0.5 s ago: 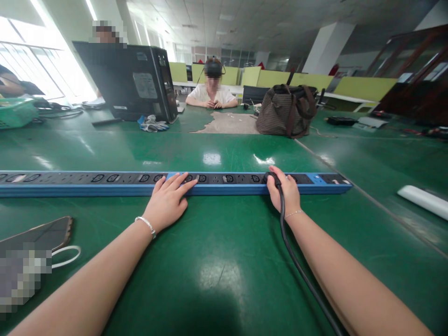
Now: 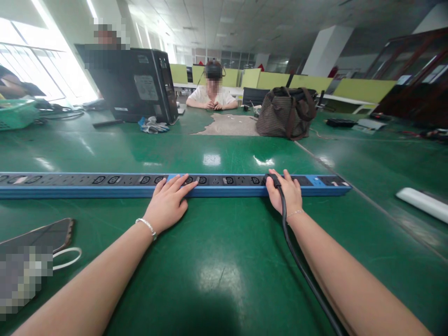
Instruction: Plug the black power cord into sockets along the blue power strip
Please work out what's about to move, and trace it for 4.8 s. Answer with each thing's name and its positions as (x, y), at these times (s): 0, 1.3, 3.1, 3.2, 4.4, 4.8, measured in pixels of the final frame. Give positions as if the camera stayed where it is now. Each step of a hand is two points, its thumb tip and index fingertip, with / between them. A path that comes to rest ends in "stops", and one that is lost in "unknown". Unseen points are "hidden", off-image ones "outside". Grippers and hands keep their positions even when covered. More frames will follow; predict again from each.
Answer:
black power cord with plug: (288, 243) (344, 250) (369, 251) (368, 251) (354, 259) (347, 260)
right hand: (269, 180)/(269, 172) (313, 174)/(307, 172) (351, 172)/(333, 168) (351, 172)/(333, 168) (317, 179)/(314, 174) (318, 180)/(315, 174)

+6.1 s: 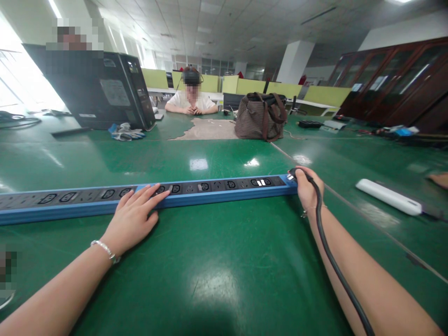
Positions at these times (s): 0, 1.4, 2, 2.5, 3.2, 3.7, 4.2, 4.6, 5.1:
black power cord with plug: (325, 243) (312, 248) (304, 242) (304, 236) (271, 239) (268, 233) (262, 233) stops
right hand: (297, 171)/(294, 168) (279, 179)/(278, 173) (279, 179)/(278, 174) (291, 173)/(285, 171) (246, 177)/(244, 173) (246, 179)/(244, 176) stops

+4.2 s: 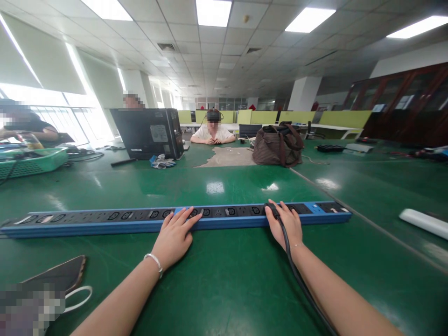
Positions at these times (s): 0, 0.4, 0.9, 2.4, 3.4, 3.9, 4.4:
black power cord with plug: (292, 264) (292, 267) (292, 268) (233, 271) (232, 271) (228, 272) (229, 274)
right hand: (268, 208)/(268, 201) (266, 207)/(267, 198) (268, 207)/(267, 200) (216, 203)/(219, 201) (216, 204)/(217, 202) (216, 208)/(218, 203) (216, 209)/(220, 202)

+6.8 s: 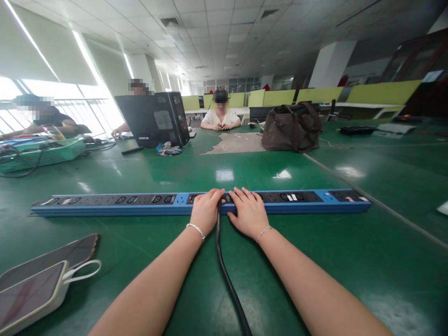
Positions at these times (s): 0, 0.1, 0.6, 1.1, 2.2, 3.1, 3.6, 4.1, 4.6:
black power cord with plug: (221, 261) (222, 262) (216, 257) (152, 262) (164, 273) (163, 272) stops
left hand: (222, 200)/(225, 192) (222, 200)/(224, 192) (216, 189)/(219, 180) (172, 190)/(172, 183) (180, 201)/(182, 193) stops

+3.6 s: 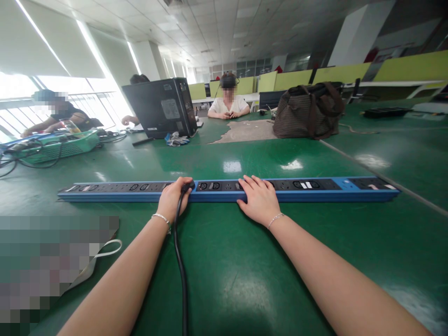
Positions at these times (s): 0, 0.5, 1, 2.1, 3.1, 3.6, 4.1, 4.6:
black power cord with plug: (178, 252) (178, 254) (177, 251) (208, 249) (215, 252) (219, 251) (217, 251) (221, 254)
left hand: (189, 190)/(191, 180) (190, 191)/(191, 181) (190, 189)/(192, 180) (225, 184)/(226, 175) (229, 185)/(231, 179) (226, 186)/(231, 179) stops

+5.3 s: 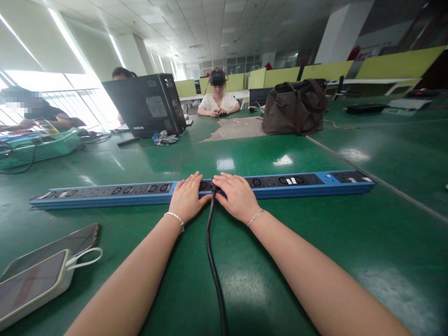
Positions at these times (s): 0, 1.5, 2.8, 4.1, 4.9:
black power cord with plug: (210, 256) (214, 253) (296, 254) (289, 256) (292, 255)
right hand: (216, 194)/(211, 183) (215, 186)/(212, 178) (271, 182)/(266, 172) stops

